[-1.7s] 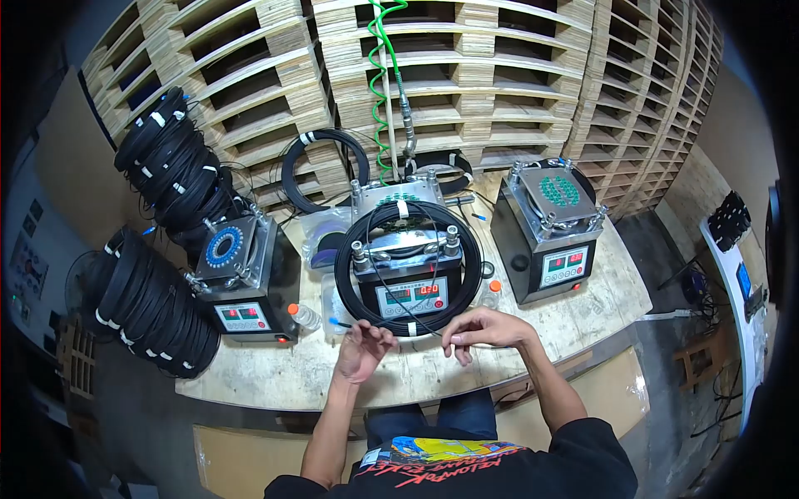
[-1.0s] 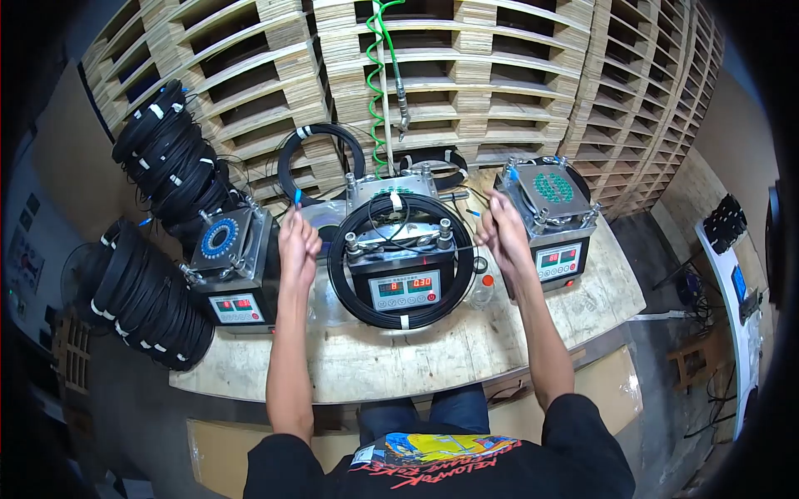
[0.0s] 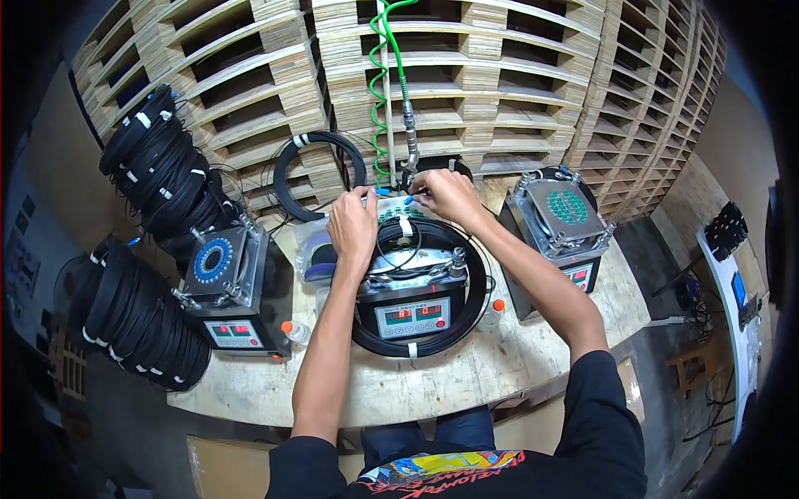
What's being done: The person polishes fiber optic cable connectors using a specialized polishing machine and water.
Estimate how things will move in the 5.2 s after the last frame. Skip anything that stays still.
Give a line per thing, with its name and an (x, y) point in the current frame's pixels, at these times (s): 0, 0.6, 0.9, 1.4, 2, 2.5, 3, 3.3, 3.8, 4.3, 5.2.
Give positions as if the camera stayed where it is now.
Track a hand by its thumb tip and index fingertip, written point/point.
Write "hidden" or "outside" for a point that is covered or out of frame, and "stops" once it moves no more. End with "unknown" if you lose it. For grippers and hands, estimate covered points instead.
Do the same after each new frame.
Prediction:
left hand: (370, 191)/(365, 192) (372, 192)/(367, 191) (374, 192)/(366, 193) (373, 193)/(366, 193) (372, 194)/(366, 193) (377, 194)/(373, 192) (375, 190)/(366, 186) (376, 189)/(369, 186) (374, 194)/(367, 189) (379, 208)/(377, 200) (385, 201)/(384, 202)
right hand: (419, 198)/(418, 192) (414, 192)/(417, 195) (409, 190)/(412, 193) (407, 192)/(409, 193) (401, 197)/(402, 196) (407, 201)/(405, 200) (411, 203)/(405, 201) (414, 210)/(411, 202) (415, 205)/(399, 195) (411, 203)/(407, 201) (413, 208)/(412, 202)

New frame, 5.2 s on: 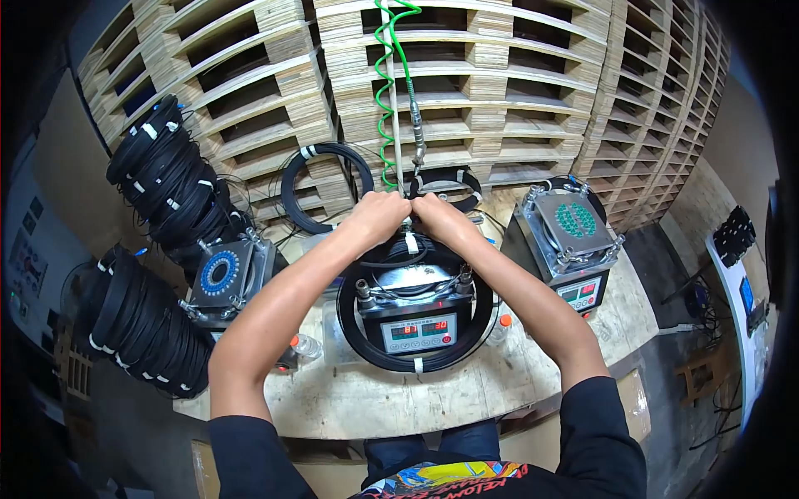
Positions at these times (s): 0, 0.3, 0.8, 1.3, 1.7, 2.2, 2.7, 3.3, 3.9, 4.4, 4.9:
left hand: (391, 217)/(390, 218) (395, 226)/(393, 221) (401, 218)/(402, 205) (397, 216)/(396, 205) (397, 216)/(399, 203) (398, 218)/(401, 207) (397, 216)/(401, 205) (395, 201)/(389, 191) (359, 204)/(360, 208) (345, 201)/(350, 205) (351, 203)/(335, 195)
right hand: (419, 223)/(418, 217) (416, 225)/(417, 218) (419, 198)/(428, 188) (435, 189)/(440, 193) (443, 181)/(443, 181) (442, 189)/(437, 186) (442, 191)/(435, 185) (420, 222)/(426, 193) (437, 217)/(435, 198) (444, 220)/(437, 204) (451, 217)/(442, 205)

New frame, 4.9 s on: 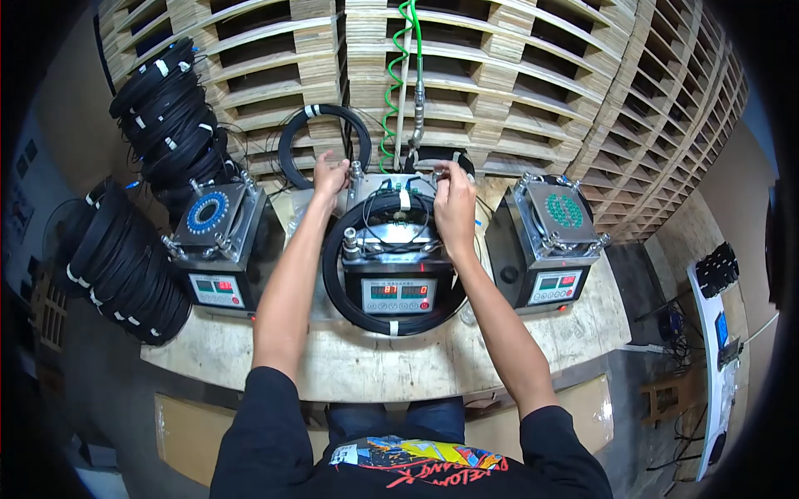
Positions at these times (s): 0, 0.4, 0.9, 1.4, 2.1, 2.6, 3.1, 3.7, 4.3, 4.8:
left hand: (348, 161)/(334, 151) (337, 230)/(337, 220) (390, 269)/(365, 247) (334, 255)/(331, 255) (335, 258)/(333, 256) (335, 258)/(332, 255) (335, 257)/(331, 255) (336, 254)/(324, 239) (349, 251)/(329, 233) (339, 253)/(328, 235)
right hand: (447, 181)/(440, 169) (456, 182)/(452, 168) (474, 229)/(476, 215) (467, 232)/(470, 224) (426, 256)/(464, 233) (479, 245)/(468, 252) (470, 247)/(472, 241) (453, 256)/(467, 248) (418, 309)/(448, 268) (423, 306)/(450, 273)

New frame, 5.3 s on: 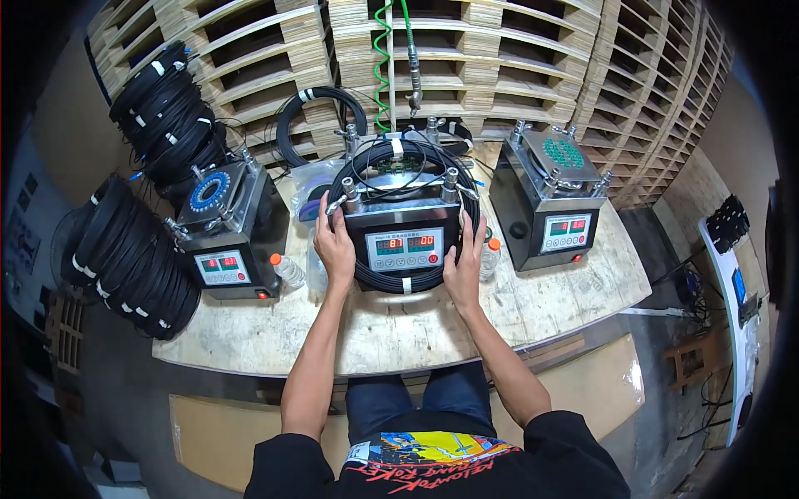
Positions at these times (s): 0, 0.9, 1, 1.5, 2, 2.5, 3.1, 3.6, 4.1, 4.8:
left hand: (338, 208)/(327, 193) (335, 205)/(329, 191) (315, 169)/(308, 156) (358, 114)/(346, 126) (364, 133)/(342, 124) (358, 143)/(342, 119) (363, 138)/(347, 127) stops
right hand: (457, 251)/(467, 212) (470, 192)/(479, 192) (476, 164)/(483, 170) (427, 113)/(432, 116) (413, 128)/(438, 105) (435, 128)/(441, 104) (424, 130)/(434, 114) (434, 129)/(435, 114) (433, 133)/(435, 115) (423, 127)/(434, 114)

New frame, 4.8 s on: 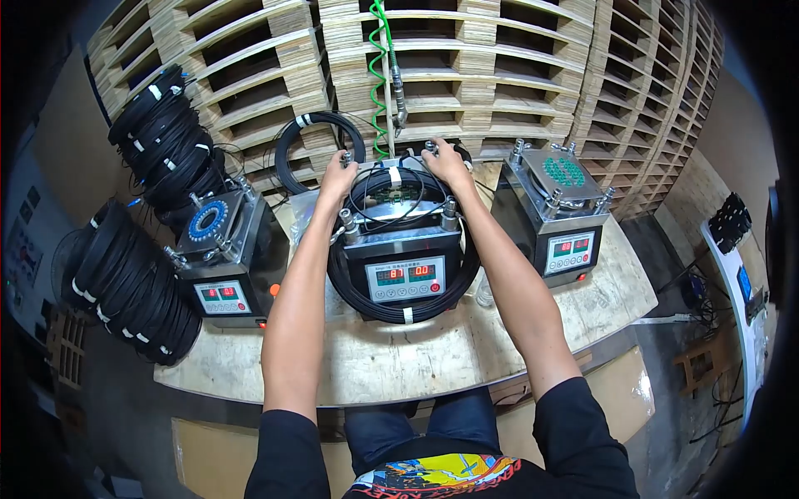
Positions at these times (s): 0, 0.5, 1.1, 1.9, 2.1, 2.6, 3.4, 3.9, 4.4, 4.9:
left hand: (355, 164)/(343, 151) (363, 165)/(346, 150) (358, 170)/(344, 152) (338, 147)/(328, 147) (343, 145)/(338, 145) (346, 148)/(354, 160) (351, 150)/(357, 162) stops
right hand: (421, 152)/(432, 138) (417, 156)/(431, 138) (422, 153)/(433, 137) (437, 128)/(433, 133) (437, 128)/(433, 132) (426, 138)/(419, 141) stops

